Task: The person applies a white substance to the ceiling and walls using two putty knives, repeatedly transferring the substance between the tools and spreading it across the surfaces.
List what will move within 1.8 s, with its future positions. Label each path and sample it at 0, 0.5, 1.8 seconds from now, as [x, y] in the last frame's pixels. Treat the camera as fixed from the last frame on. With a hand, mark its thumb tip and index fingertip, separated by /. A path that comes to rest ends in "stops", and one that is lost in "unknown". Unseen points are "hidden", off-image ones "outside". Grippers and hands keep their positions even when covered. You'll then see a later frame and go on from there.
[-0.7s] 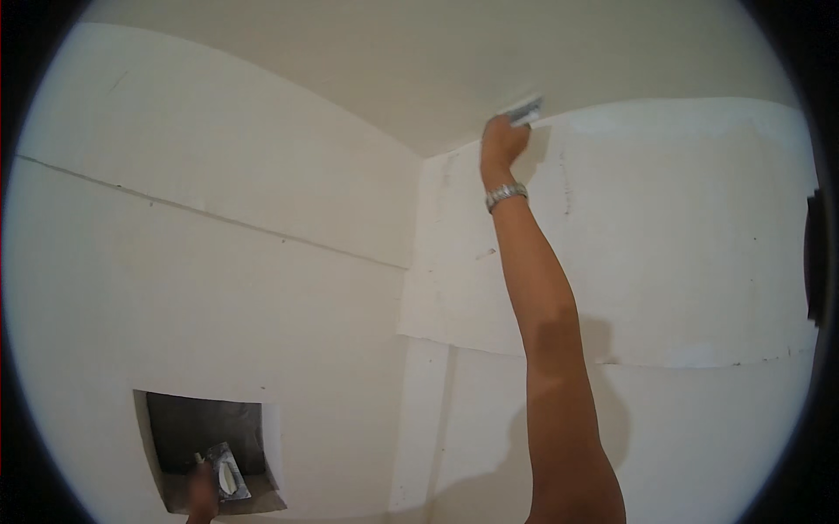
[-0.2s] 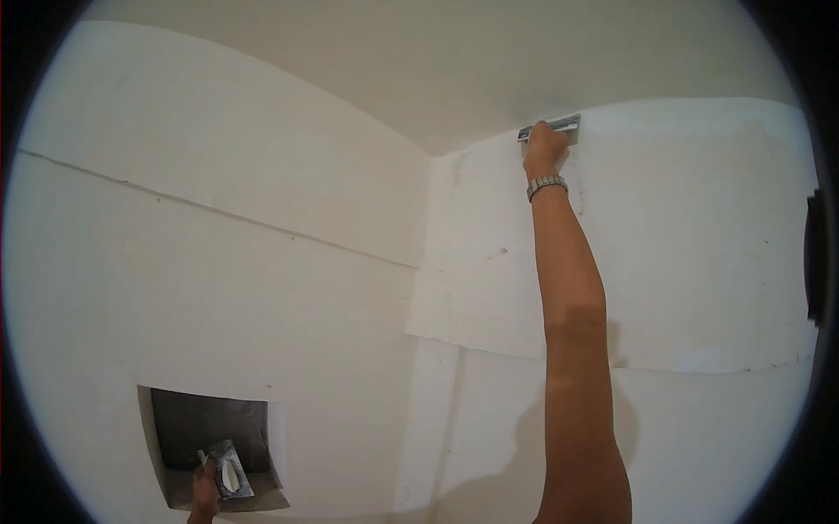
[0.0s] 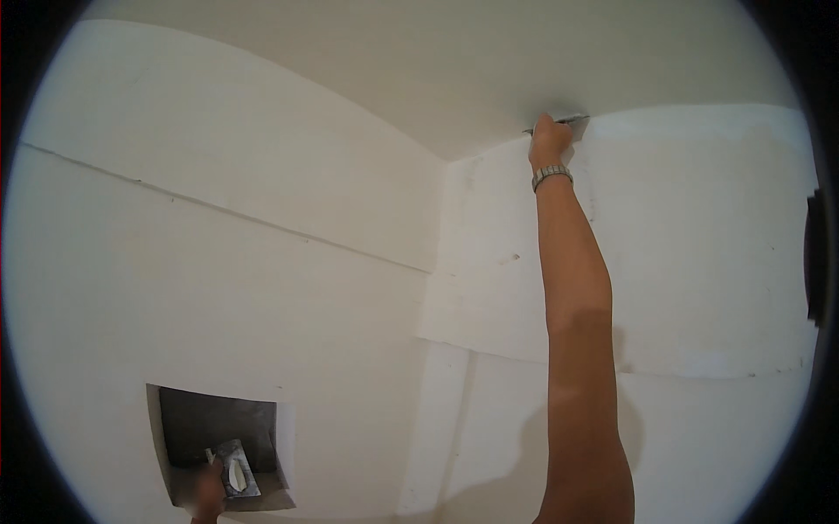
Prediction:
wide metal putty knife: [561, 127] [550, 117] [493, 55]
right hand: [544, 119]/[544, 124] [535, 120]/[543, 121] [472, 72]/[501, 66]

